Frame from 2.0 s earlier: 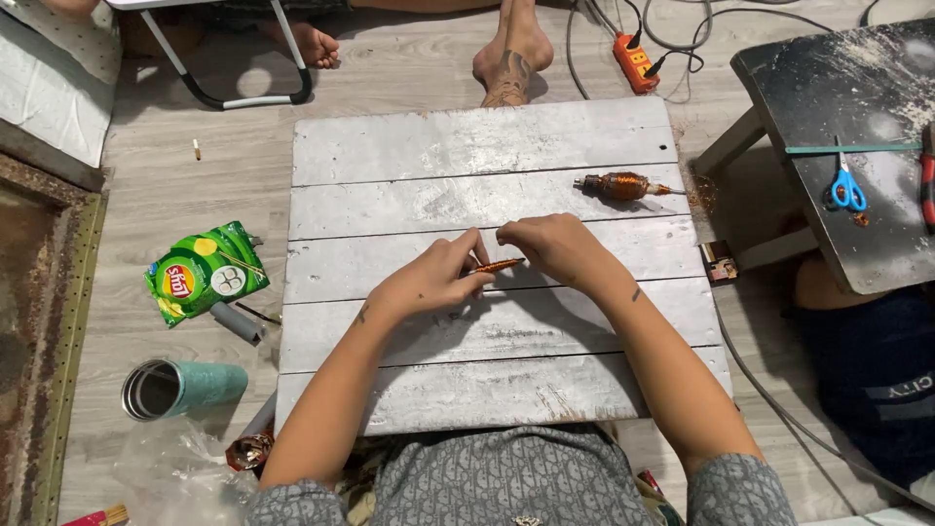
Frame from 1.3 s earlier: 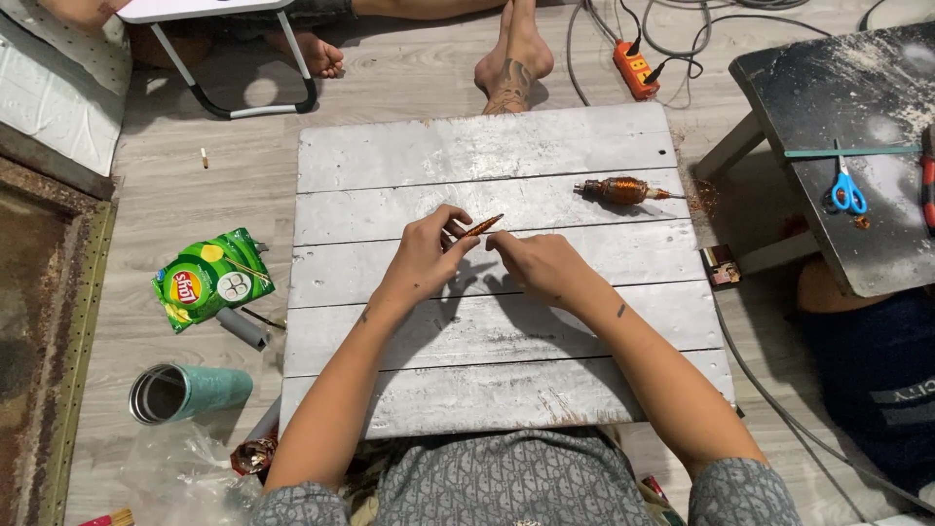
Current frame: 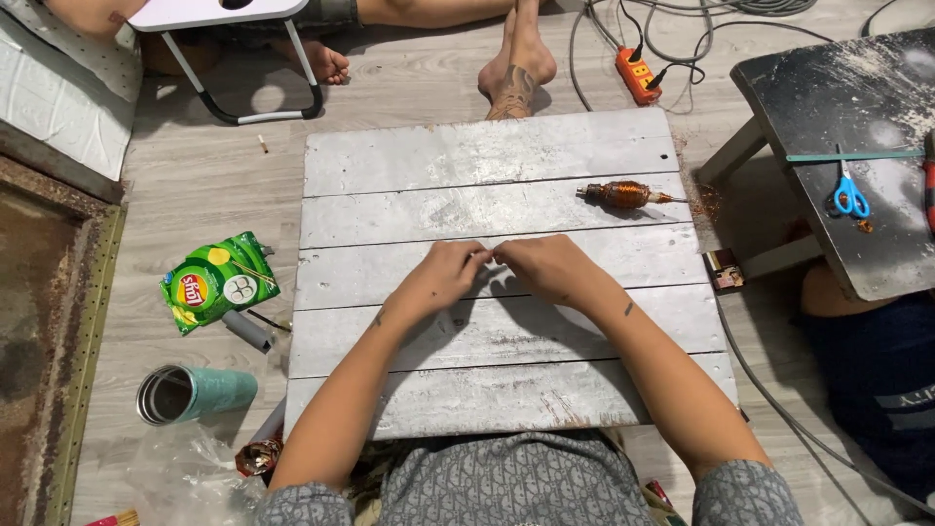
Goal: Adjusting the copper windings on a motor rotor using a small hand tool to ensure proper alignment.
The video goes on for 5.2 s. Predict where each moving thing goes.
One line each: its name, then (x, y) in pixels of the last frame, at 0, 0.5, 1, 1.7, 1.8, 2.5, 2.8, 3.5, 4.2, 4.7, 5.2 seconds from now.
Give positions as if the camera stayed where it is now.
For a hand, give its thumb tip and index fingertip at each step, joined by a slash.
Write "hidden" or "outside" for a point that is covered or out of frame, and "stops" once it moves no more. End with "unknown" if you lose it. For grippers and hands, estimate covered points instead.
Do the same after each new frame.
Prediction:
copper-wound motor rotor: (624, 194) (624, 194) (624, 194) (624, 194) (624, 194) (624, 194) (624, 194) (619, 194) (628, 192) (614, 188) (589, 218)
thin hand tool wrapped in copper wire: (482, 256) (499, 275) (486, 236) (484, 245) (483, 239) (509, 257) (503, 242) (511, 237) (502, 230) (457, 216) (408, 184)
left hand: (484, 254)/(488, 266) (495, 280)/(496, 298) (484, 242)/(489, 258) (484, 246)/(481, 256) (486, 240)/(486, 253) (509, 263)/(504, 262) (506, 247)/(503, 245) (518, 233)/(512, 254) (507, 232)/(503, 253) (462, 214)/(462, 236) (409, 183)/(413, 212)
right hand: (511, 256)/(506, 257) (515, 258)/(510, 252) (512, 253)/(499, 258) (513, 257)/(510, 262) (516, 256)/(508, 258) (532, 242)/(530, 249) (529, 247)/(527, 250) (606, 212)/(601, 179) (622, 208)/(622, 177) (603, 210)/(606, 176) (578, 238)/(576, 200)

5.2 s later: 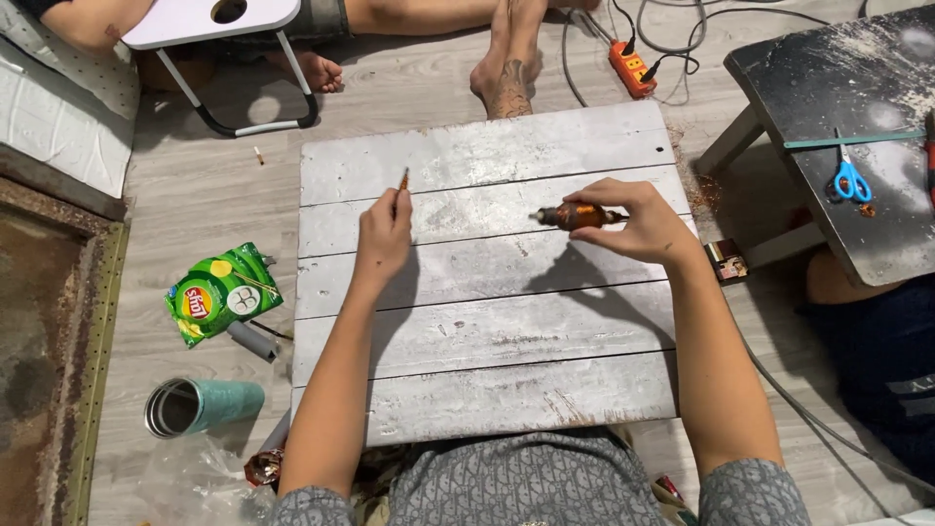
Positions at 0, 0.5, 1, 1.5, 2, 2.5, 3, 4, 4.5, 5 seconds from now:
copper-wound motor rotor: (581, 216) (584, 194) (602, 196) (573, 223) (576, 191) (614, 157) (599, 243) (606, 205) stops
thin hand tool wrapped in copper wire: (402, 190) (425, 223) (353, 178) (353, 178) (400, 207) (347, 198) (300, 131) (472, 219) (488, 269) (473, 238)
left hand: (403, 189)/(409, 217) (434, 223)/(435, 239) (354, 180)/(369, 210) (354, 184)/(370, 208) (408, 204)/(409, 220) (353, 200)/(357, 224) (295, 130)/(316, 166) (477, 224)/(466, 229) (485, 279)/(488, 279) (466, 245)/(465, 245)
right hand: (572, 236)/(569, 198) (572, 206)/(581, 179) (591, 210)/(583, 185) (572, 240)/(566, 209) (574, 208)/(572, 176) (598, 168)/(611, 146) (595, 267)/(574, 241) (496, 241)/(485, 220) (512, 232)/(504, 238) (499, 254)/(502, 278)

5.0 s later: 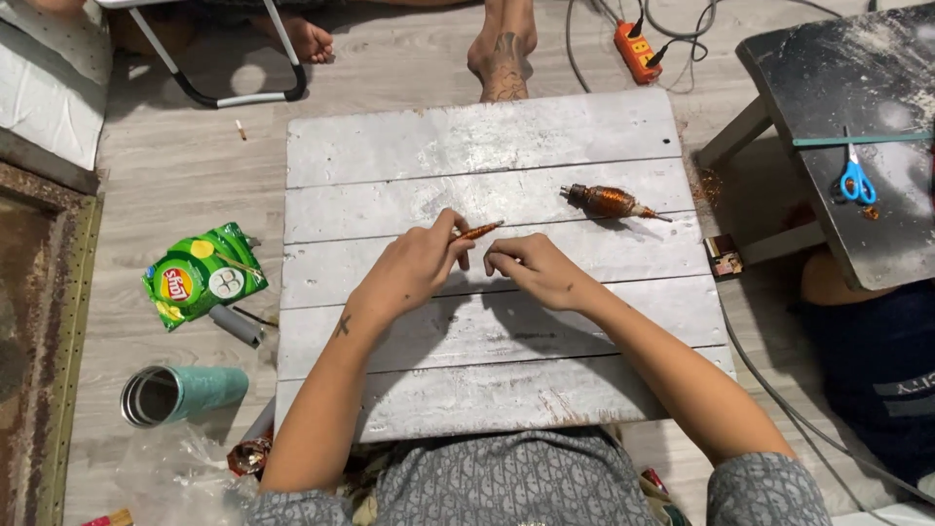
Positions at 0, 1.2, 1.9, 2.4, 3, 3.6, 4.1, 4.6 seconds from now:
copper-wound motor rotor: (609, 202) (609, 202) (609, 202) (609, 202) (609, 202) (598, 227) (587, 222) (595, 198)
thin hand tool wrapped in copper wire: (469, 235) (475, 242) (476, 234) (491, 262) (481, 234) (471, 226) (438, 207) (396, 186)
left hand: (462, 242)/(461, 242) (476, 246)/(470, 245) (474, 244)/(462, 245) (487, 265)/(484, 269) (492, 248)/(481, 240) (486, 224)/(479, 244) (452, 204)/(451, 233) (402, 186)/(414, 215)
right hand: (496, 252)/(499, 278) (497, 234)/(499, 238) (502, 249)/(497, 249) (509, 236)/(509, 243) (505, 247)/(500, 246) (597, 246)/(584, 215) (576, 241)/(572, 207) (580, 214)/(580, 190)

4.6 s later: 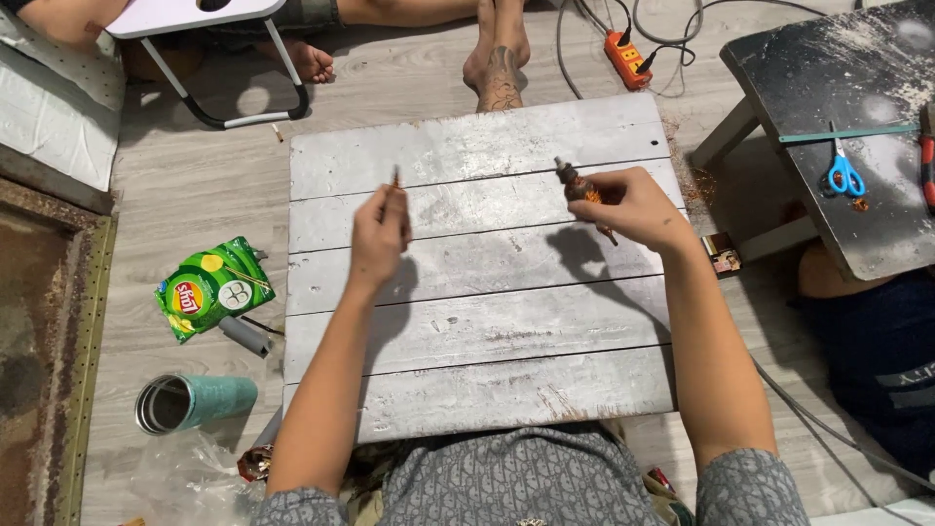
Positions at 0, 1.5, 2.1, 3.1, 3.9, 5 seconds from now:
copper-wound motor rotor: (583, 194) (605, 163) (593, 246) (567, 224) (583, 221) (583, 221)
thin hand tool wrapped in copper wire: (393, 188) (396, 191) (333, 176) (339, 192) (451, 239) (459, 265)
left hand: (399, 188)/(411, 216) (401, 192)/(413, 220) (332, 177)/(346, 195) (346, 191)/(365, 226) (461, 244)/(454, 252) (456, 268)/(459, 269)
right hand: (572, 211)/(572, 189) (595, 161)/(599, 167) (594, 271)/(579, 250) (572, 243)/(566, 214) (474, 254)/(465, 271) (484, 257)/(477, 267)

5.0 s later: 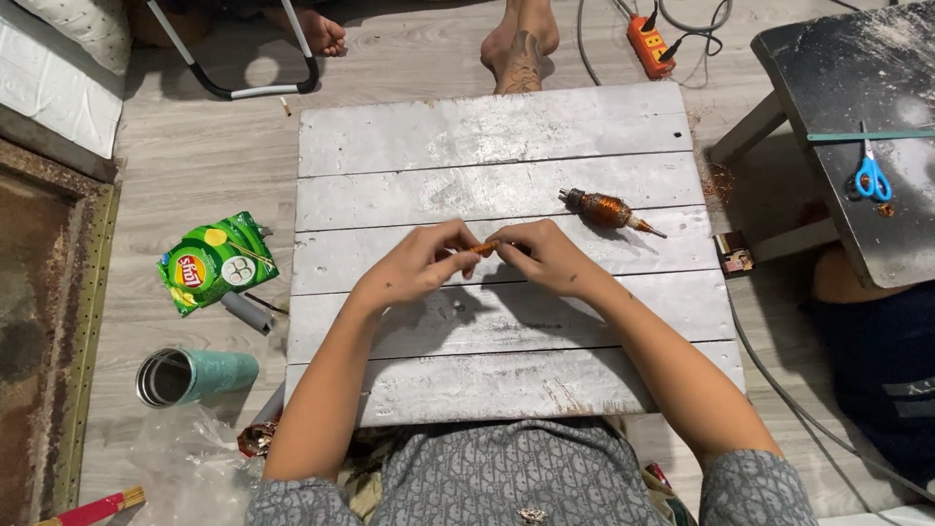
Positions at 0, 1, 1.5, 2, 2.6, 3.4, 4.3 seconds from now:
thin hand tool wrapped in copper wire: (475, 251) (484, 260) (482, 239) (488, 245) (500, 249) (517, 218) (477, 203)
left hand: (472, 254)/(475, 255) (484, 265)/(486, 268) (472, 239)/(479, 240) (490, 252)/(492, 247) (502, 244)/(507, 251) (528, 211)/(518, 242) (482, 197)/(486, 231)
right hand: (501, 244)/(493, 254) (511, 229)/(508, 237) (503, 251)/(498, 253) (517, 240)/(507, 247) (525, 239)/(516, 240) (582, 225)/(574, 198) (599, 217)/(593, 177)

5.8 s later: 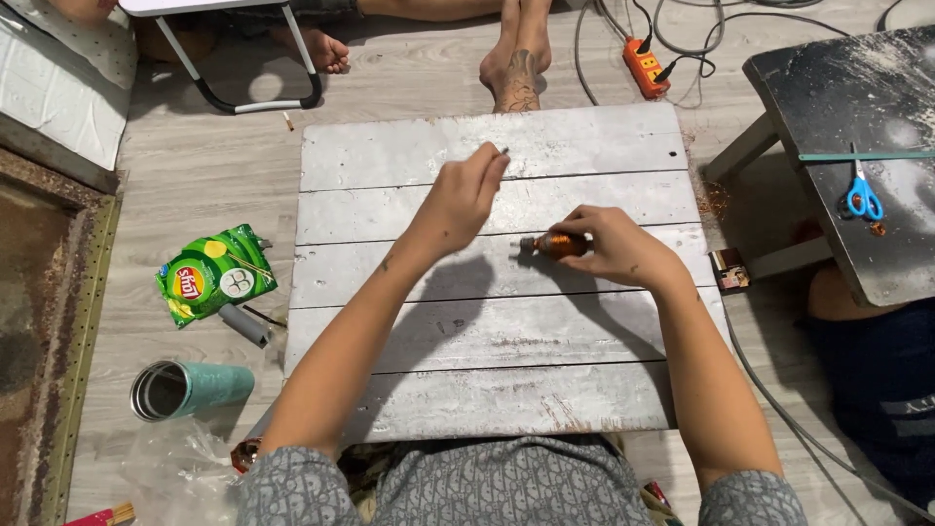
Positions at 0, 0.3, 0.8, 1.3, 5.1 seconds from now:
copper-wound motor rotor: (561, 244) (590, 187) (600, 240) (592, 193) (586, 219)
thin hand tool wrapped in copper wire: (497, 158) (473, 202) (419, 155) (470, 133) (397, 202)
left hand: (503, 155)/(497, 184) (481, 203)/(477, 228) (421, 149)/(426, 183) (476, 132)/(462, 147) (401, 204)/(396, 219)
right hand: (566, 261)/(553, 228) (578, 201)/(586, 184) (608, 258)/(578, 230) (589, 205)/(585, 200) unknown

